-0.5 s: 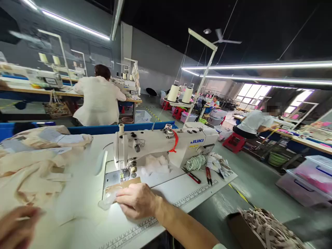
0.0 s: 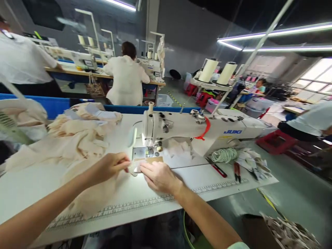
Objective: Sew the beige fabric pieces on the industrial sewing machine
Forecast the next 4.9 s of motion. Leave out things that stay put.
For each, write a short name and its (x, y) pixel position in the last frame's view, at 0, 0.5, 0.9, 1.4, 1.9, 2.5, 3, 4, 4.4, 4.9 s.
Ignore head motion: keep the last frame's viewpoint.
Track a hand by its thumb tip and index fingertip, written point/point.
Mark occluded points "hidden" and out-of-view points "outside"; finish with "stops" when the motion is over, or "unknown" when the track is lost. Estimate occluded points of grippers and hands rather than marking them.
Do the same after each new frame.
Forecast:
sheer beige fabric piece: (93, 201) (93, 201) (93, 201) hidden hidden hidden hidden (86, 200) outside (129, 234)
sheer beige fabric piece: (88, 169) (89, 171) (90, 172) (88, 173) (86, 173) (89, 173) (91, 171) (77, 192) outside (105, 244)
small white fabric piece: (137, 167) (142, 164) (146, 162) (146, 161) (150, 156) (152, 154) (155, 150) (121, 176) hidden hidden
left hand: (130, 161)/(125, 167) (139, 161)/(137, 163) (140, 161)/(138, 163) (139, 161)/(139, 162) (140, 170)/(144, 167) (144, 163)/(146, 163) (144, 164)/(146, 163) (116, 162)/(112, 166) outside unknown

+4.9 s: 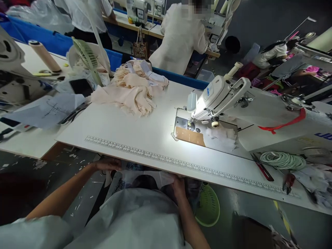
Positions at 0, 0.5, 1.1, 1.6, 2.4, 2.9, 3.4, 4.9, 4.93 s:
small white fabric piece: hidden hidden hidden (231, 132) (214, 128) (214, 134) (216, 135) (208, 134) (208, 134)
right hand: (171, 171)/(170, 173) (189, 192)/(181, 191) (227, 137)/(224, 138) (230, 137)/(227, 138) (219, 127)/(217, 122) (220, 132)/(216, 126) (217, 130)/(212, 127) (209, 132)/(205, 129) (209, 132)/(205, 129)

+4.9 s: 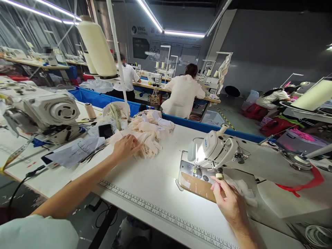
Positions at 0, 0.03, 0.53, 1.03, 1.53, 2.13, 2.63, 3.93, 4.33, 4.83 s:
small white fabric piece: (216, 187) (216, 187) (214, 186) (215, 185) (215, 186) (187, 185) (194, 183) (195, 182) (194, 181) (199, 178)
sheer beige fabric piece: hidden hidden hidden hidden (140, 147) (151, 171) (160, 184) (160, 189) (157, 193) (158, 192)
left hand: (140, 143)/(135, 143) (140, 143)/(135, 143) (127, 113)/(126, 114) (154, 138)/(153, 140) (145, 151)/(145, 154) (165, 165)/(164, 165) (190, 178)/(187, 179) (190, 177)/(189, 181) (187, 191)/(191, 185) (191, 184)/(194, 182)
right hand: (216, 184)/(211, 179) (216, 184)/(211, 179) (216, 183)/(210, 178) (217, 184)/(212, 180) (216, 184)/(211, 180) (192, 196)/(186, 185) (192, 193)/(192, 191) (193, 191)/(193, 189) (195, 189)/(192, 186) (205, 184)/(199, 180)

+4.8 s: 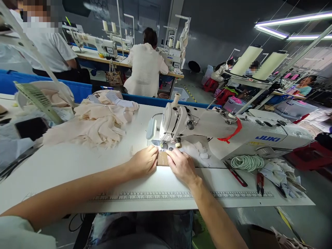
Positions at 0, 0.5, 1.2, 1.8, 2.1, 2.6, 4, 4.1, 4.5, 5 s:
small white fabric piece: (164, 151) (166, 151) (169, 147) (154, 148) (151, 160) (149, 160) (156, 161) stops
sheer beige fabric piece: (124, 178) (126, 177) (126, 174) (126, 165) (125, 183) (98, 191) (98, 187) stops
sheer beige fabric piece: hidden hidden hidden hidden hidden hidden hidden hidden (103, 112) (91, 106)
left hand: (157, 159)/(161, 156) (158, 159)/(161, 156) (159, 157)/(156, 156) (146, 145)/(143, 150) (146, 163)/(139, 170) (117, 159)/(113, 163) (104, 119)/(111, 117) (113, 118)/(121, 117) (115, 115)/(124, 114) (82, 75)/(89, 85)
right hand: (169, 156)/(165, 153) (171, 154)/(167, 153) (174, 144)/(176, 152) (159, 158)/(158, 160) (148, 162)/(150, 151) (155, 158)/(151, 159) (169, 155)/(164, 155) (170, 154)/(164, 155) (173, 153)/(166, 152) (175, 153)/(169, 153)

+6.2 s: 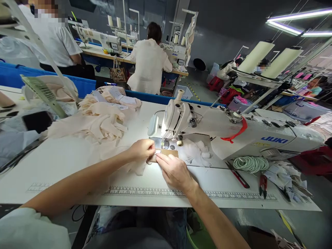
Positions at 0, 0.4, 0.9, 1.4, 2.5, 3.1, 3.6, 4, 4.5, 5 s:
small white fabric piece: (158, 154) (160, 152) (160, 152) (161, 153) (170, 147) (172, 145) (147, 150) hidden hidden hidden
sheer beige fabric piece: (101, 183) (101, 183) (101, 183) hidden hidden hidden (117, 169) outside hidden hidden
sheer beige fabric piece: (130, 160) (130, 159) (127, 157) (112, 157) (116, 153) (119, 151) (118, 158) (70, 230) hidden hidden
left hand: (152, 151)/(151, 153) (152, 151)/(152, 153) (153, 150)/(151, 153) (156, 163)/(161, 158) (159, 153)/(161, 152) (159, 151)/(162, 150) (142, 142)/(137, 143) (60, 228)/(45, 239) (103, 214)/(90, 213) unknown
right hand: (164, 167)/(156, 159) (171, 161)/(162, 157) (165, 160)/(159, 154) (165, 160)/(158, 155) (176, 144)/(174, 148) (176, 142)/(177, 150) (123, 196)/(131, 163) (134, 241)/(130, 246) (149, 202)/(151, 205) (199, 169)/(196, 171)

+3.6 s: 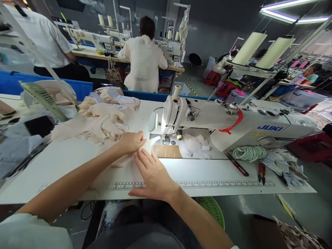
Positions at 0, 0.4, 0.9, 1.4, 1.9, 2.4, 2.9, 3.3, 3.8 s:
sheer beige fabric piece: (122, 166) (137, 244) hidden hidden hidden hidden hidden hidden hidden
sheer beige fabric piece: (122, 156) (83, 223) hidden hidden hidden hidden hidden hidden hidden
left hand: (144, 139)/(139, 141) (74, 221)/(61, 232) (112, 209)/(99, 209) unknown
right hand: (130, 190)/(135, 159) (143, 229)/(140, 234) (155, 196)/(157, 199) (200, 161)/(198, 163) (200, 151)/(202, 150) (204, 152)/(203, 151) (205, 153)/(203, 151) (206, 151)/(204, 149) (208, 150)/(205, 146)

